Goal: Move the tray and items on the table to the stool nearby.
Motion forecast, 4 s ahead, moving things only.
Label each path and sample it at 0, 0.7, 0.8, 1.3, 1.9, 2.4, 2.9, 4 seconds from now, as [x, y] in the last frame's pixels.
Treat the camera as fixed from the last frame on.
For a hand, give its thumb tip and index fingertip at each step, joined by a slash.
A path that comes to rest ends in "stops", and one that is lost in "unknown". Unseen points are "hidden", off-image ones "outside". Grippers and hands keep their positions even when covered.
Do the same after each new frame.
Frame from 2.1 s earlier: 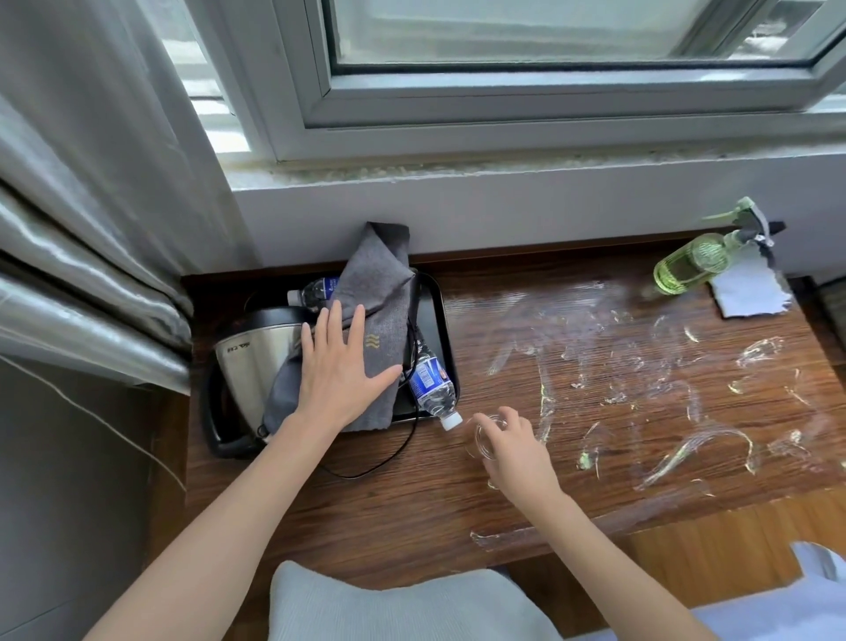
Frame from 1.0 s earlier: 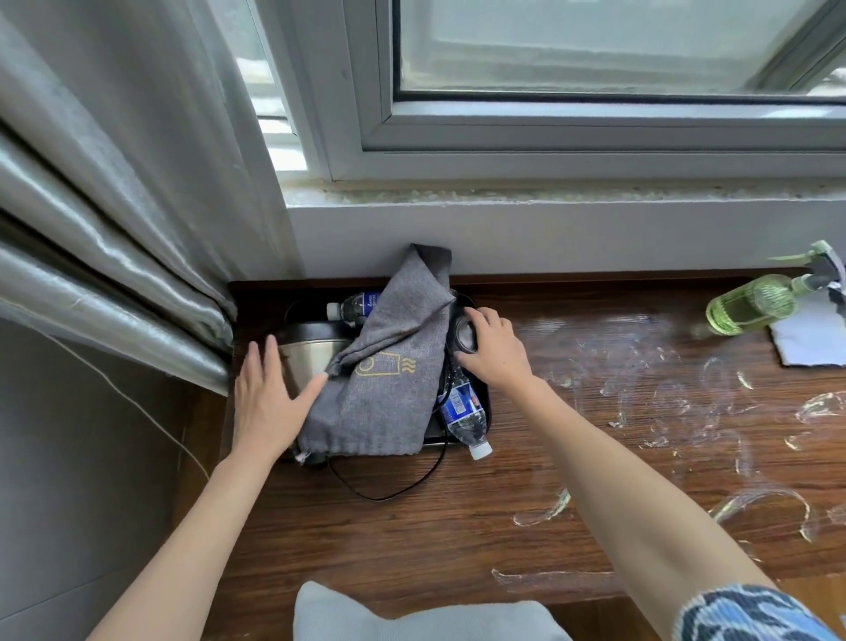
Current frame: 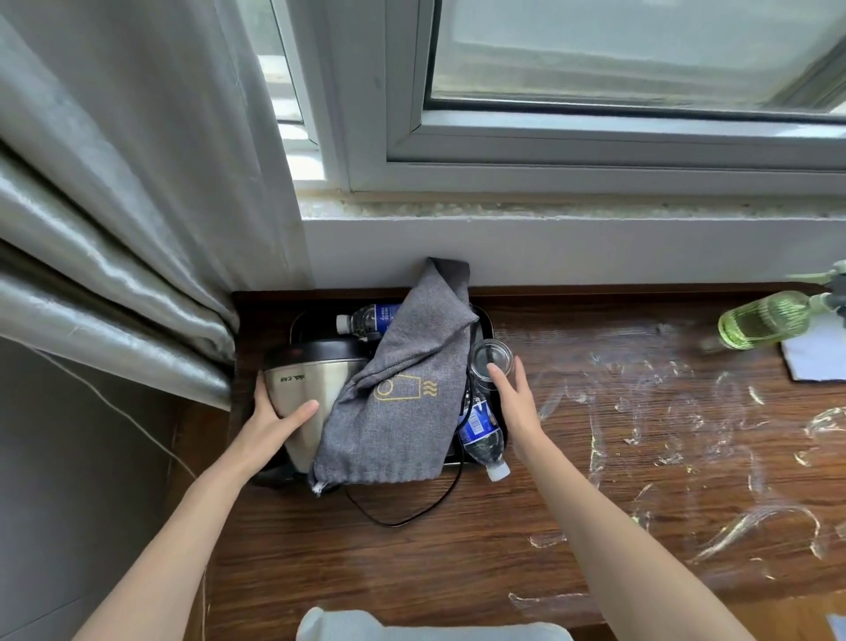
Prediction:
black tray: [390, 390] [387, 387] [387, 391] [406, 416] [519, 506] outside outside outside
steel electric kettle: [311, 399] [320, 396] [316, 397] [325, 425] [439, 495] outside outside outside
gray hair dryer bag: [403, 381] [406, 384] [403, 381] [419, 407] [552, 528] outside outside outside
water bottle with blue label: [480, 430] [479, 427] [478, 427] [502, 454] [613, 600] outside outside outside
clear drinking glass: [490, 359] [485, 359] [485, 359] [516, 384] [662, 527] outside outside outside
left hand: [314, 402]/[268, 367] [334, 396]/[287, 348] [338, 394]/[286, 347] [346, 428]/[297, 368] [472, 524]/[430, 405] outside/[760, 538] outside outside
right hand: [491, 362]/[516, 353] [472, 360]/[500, 354] [474, 360]/[501, 354] [501, 393]/[531, 382] [646, 536]/[686, 530] outside outside outside

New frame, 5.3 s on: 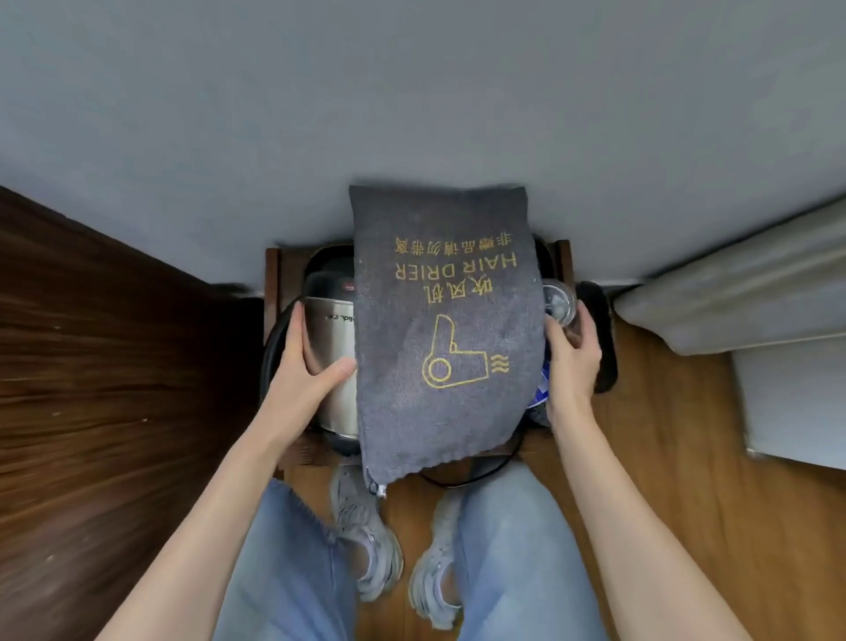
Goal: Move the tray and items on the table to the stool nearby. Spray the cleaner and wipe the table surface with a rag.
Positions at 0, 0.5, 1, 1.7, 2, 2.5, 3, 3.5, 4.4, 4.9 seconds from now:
steel electric kettle: [332, 350] [325, 332] [315, 335] stops
left hand: [359, 355]/[301, 295] [343, 337]/[297, 291] [423, 424]/[333, 301] outside outside unknown
right hand: [543, 312]/[573, 296] [539, 299]/[575, 289] [580, 368]/[607, 322] outside unknown

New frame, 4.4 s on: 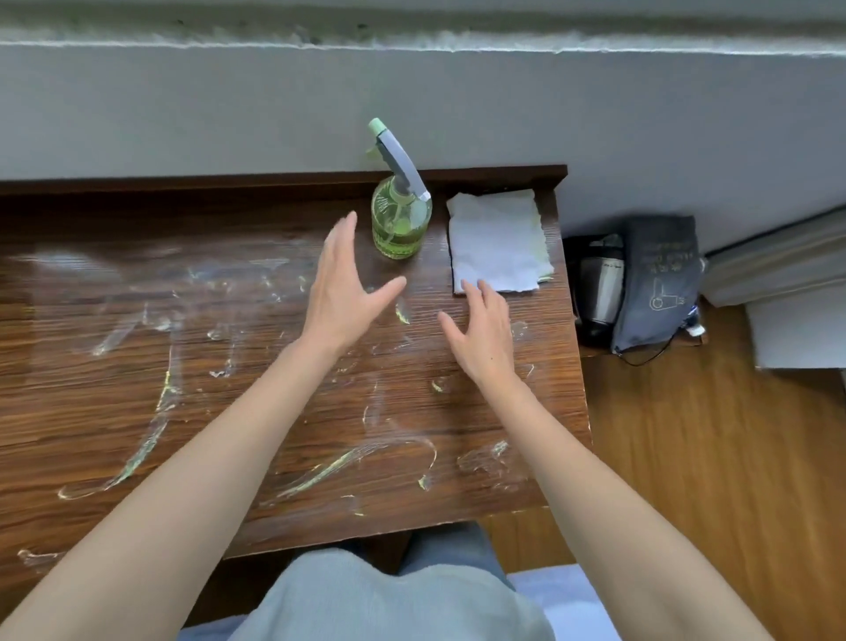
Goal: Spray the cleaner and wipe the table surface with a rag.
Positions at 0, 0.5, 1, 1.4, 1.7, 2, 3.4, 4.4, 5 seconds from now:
green spray bottle: [400, 209] [405, 204] [408, 221] [395, 301] [375, 404] [364, 495] [446, 550] [444, 580] [375, 586]
white rag: [498, 241] [498, 242] [501, 241] [498, 263] [506, 326] [528, 401] [627, 409] [623, 444] [597, 436]
left hand: [404, 276]/[350, 211] [439, 195]/[380, 146] [425, 195]/[394, 156] [415, 278]/[395, 229] [396, 385]/[391, 338] [391, 477]/[394, 429] [490, 525]/[494, 516] [490, 569]/[493, 558] [417, 559]/[421, 549]
right hand: [444, 311]/[466, 279] [447, 249]/[479, 207] [467, 235]/[484, 221] [466, 247]/[492, 245] [475, 309]/[504, 304] [499, 385]/[526, 381] [618, 401]/[632, 392] [615, 440]/[633, 432] [584, 432]/[601, 420]

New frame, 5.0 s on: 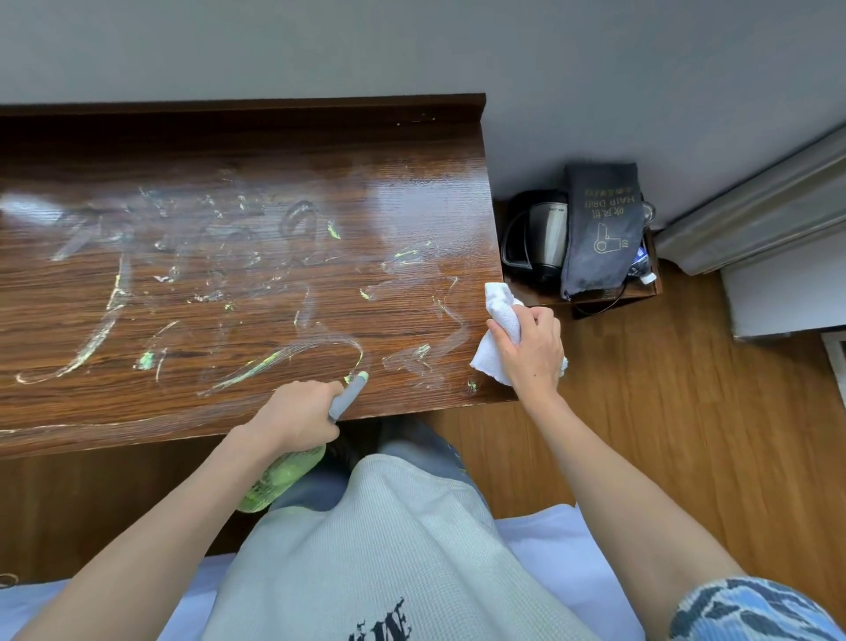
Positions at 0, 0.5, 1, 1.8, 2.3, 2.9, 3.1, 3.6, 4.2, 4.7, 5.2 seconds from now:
green spray bottle: [293, 456] [289, 427] [279, 395] [252, 450] [261, 503] [263, 522] [251, 519] [219, 514] [235, 447] [248, 425] [235, 412]
white rag: [513, 337] [479, 337] [479, 335] [479, 335] [478, 336] [475, 338] [476, 338] [476, 338] [476, 336] [453, 370] [411, 248]
left hand: [328, 426]/[330, 414] [316, 386]/[312, 375] [301, 352]/[298, 339] [283, 406]/[286, 395] [288, 457]/[290, 446] [292, 470]/[294, 453] [277, 466]/[277, 463] [244, 449]/[246, 448] [254, 394]/[255, 393] [271, 382]/[273, 378] [253, 371]/[262, 360]
right hand: [493, 324]/[512, 317] [453, 323]/[468, 323] [451, 326]/[469, 313] [451, 325]/[467, 310] [451, 324]/[467, 309] [450, 329]/[467, 312] [451, 327]/[468, 311] [449, 327]/[466, 312] [455, 326]/[465, 309] [411, 378]/[418, 345] [368, 252]/[378, 221]

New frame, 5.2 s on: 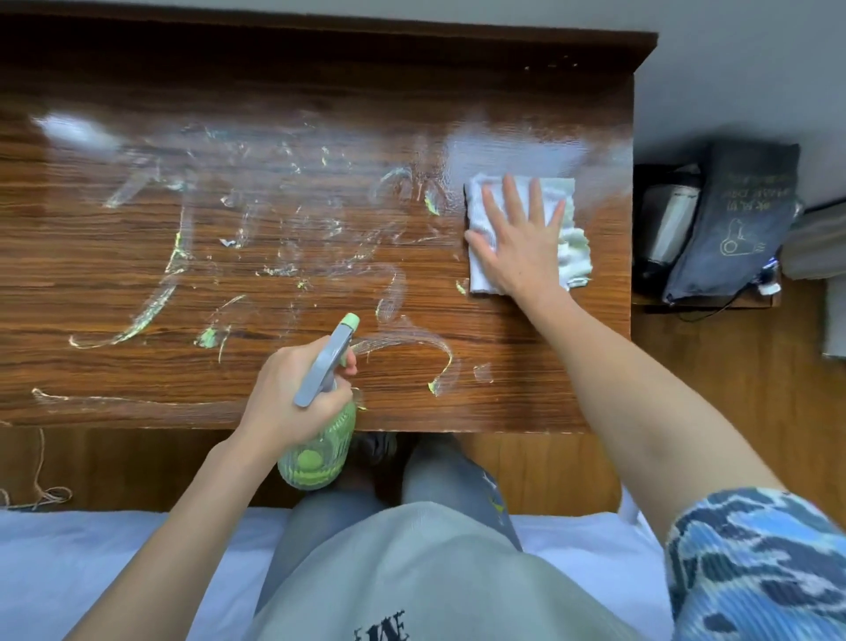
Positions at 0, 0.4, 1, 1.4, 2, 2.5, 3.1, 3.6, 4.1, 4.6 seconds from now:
green spray bottle: [320, 434] [312, 451] [282, 425] [226, 430] [116, 387] [156, 374] [104, 418] [115, 424] [144, 439] [132, 432]
white rag: [525, 235] [513, 386] [525, 161] [440, 367] [472, 268] [405, 245] [435, 388] [507, 307] [435, 371] [432, 369]
left hand: [342, 383]/[353, 371] [335, 406]/[346, 396] [300, 383]/[315, 362] [248, 383]/[271, 363] [149, 338]/[176, 322] [190, 333]/[211, 318] [143, 376]/[168, 359] [153, 383]/[180, 366] [189, 389]/[202, 380] [184, 368]/[183, 364]
right hand: [471, 234]/[485, 195] [466, 402]/[464, 362] [481, 146]/[504, 111] [397, 381]/[395, 342] [429, 258]/[449, 228] [356, 242]/[372, 212] [389, 388]/[404, 349] [473, 280]/[511, 257] [402, 347]/[436, 319] [398, 347]/[432, 321]

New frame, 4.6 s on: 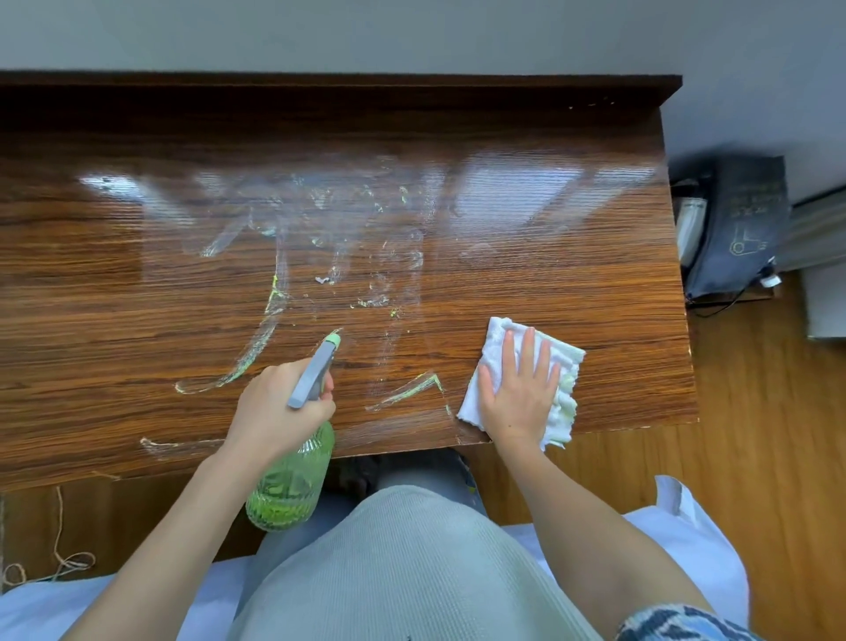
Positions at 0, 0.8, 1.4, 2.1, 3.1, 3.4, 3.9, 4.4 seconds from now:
green spray bottle: [292, 465] [283, 437] [309, 470] [282, 526] [263, 569] [218, 567] [214, 543] [232, 573]
left hand: [324, 400]/[328, 397] [310, 370]/[315, 367] [343, 401]/[345, 402] [326, 472]/[328, 463] [310, 515]/[314, 516] [262, 490]/[263, 494] [247, 454]/[247, 458] [283, 507]/[286, 502]

